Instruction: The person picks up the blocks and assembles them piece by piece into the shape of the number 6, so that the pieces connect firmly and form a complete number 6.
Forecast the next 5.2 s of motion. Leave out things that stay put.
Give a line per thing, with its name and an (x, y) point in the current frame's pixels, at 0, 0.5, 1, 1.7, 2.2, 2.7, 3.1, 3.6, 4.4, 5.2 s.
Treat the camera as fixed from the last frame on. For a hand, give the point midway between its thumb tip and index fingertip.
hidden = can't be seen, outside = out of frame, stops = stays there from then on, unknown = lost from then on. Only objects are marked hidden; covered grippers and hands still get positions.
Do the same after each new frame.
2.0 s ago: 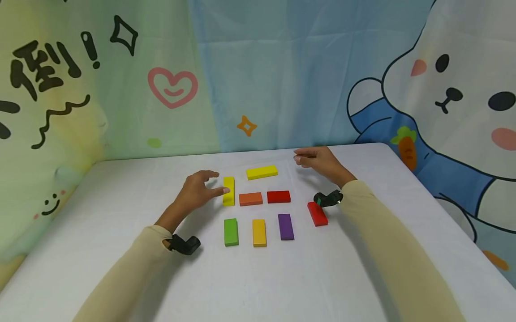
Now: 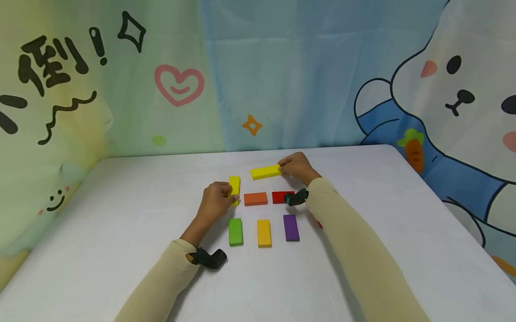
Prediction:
yellow block: (266, 172) (264, 171) (262, 170) (258, 171) (255, 170) (252, 171) stops
right hand: (285, 167) (283, 165) (278, 167) (275, 168) (272, 167) (269, 166) (269, 164) (268, 162) (269, 161) (269, 155)

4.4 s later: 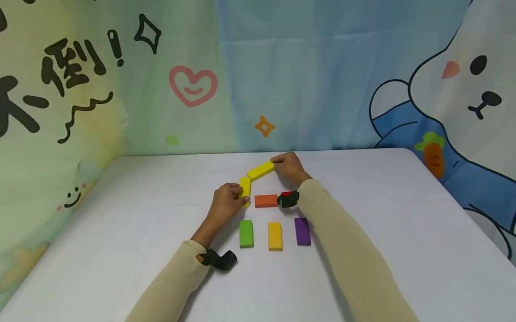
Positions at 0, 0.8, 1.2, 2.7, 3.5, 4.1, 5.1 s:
orange block: (266, 201) (266, 201) (266, 201) (265, 202) (261, 208) stops
right hand: (279, 163) (280, 157) (277, 169) (273, 200) (270, 206) stops

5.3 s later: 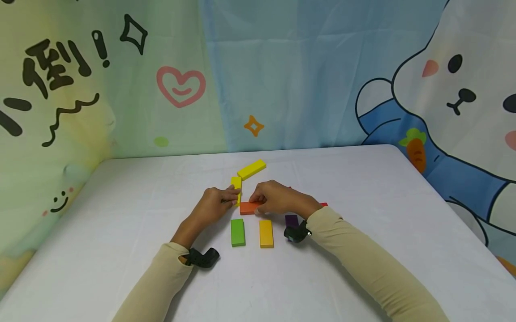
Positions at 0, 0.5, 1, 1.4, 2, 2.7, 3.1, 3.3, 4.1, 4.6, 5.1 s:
red block: hidden hidden hidden hidden (282, 196) (283, 195) (282, 197) (283, 198) (283, 201) (284, 203) (280, 206)
right hand: (259, 206) (259, 207) (260, 202) (273, 195) (286, 190) (287, 194) (287, 196) (287, 197) (287, 199) (288, 201) (285, 205)

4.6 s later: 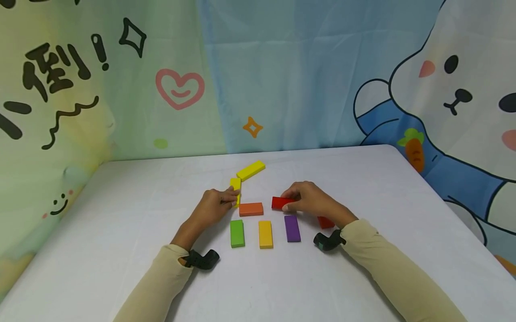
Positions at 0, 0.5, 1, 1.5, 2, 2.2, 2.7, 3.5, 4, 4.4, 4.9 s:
right hand: (287, 202) (283, 205) (282, 208) (281, 209) (279, 209) (279, 209) (279, 209) (284, 201) (290, 198) (298, 202) (296, 218)

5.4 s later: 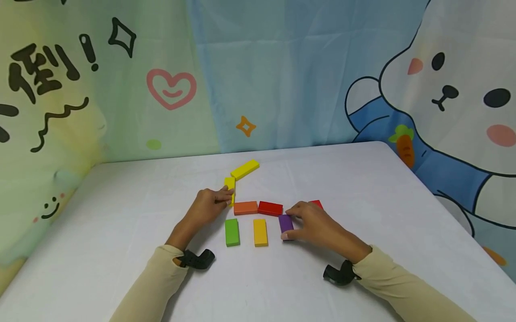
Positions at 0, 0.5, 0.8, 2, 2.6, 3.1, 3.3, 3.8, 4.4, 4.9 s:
purple block: (286, 225) (287, 224) (290, 223) (291, 217) (291, 216) (294, 220) stops
right hand: (288, 223) (288, 222) (292, 220) (293, 214) (291, 211) (293, 207) (295, 208) (308, 213) (317, 208) (319, 211)

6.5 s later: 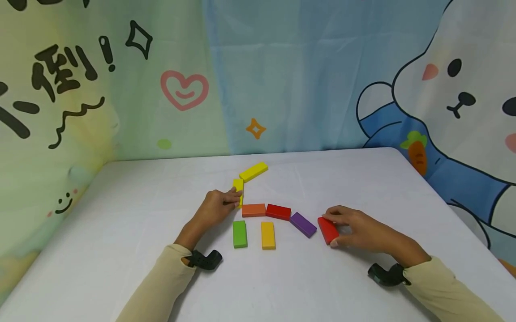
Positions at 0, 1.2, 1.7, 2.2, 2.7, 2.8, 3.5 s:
red block: (329, 231) (324, 250) (321, 250) stops
right hand: (330, 228) (324, 248) (321, 248) (321, 246) (322, 245) (322, 241) (311, 230)

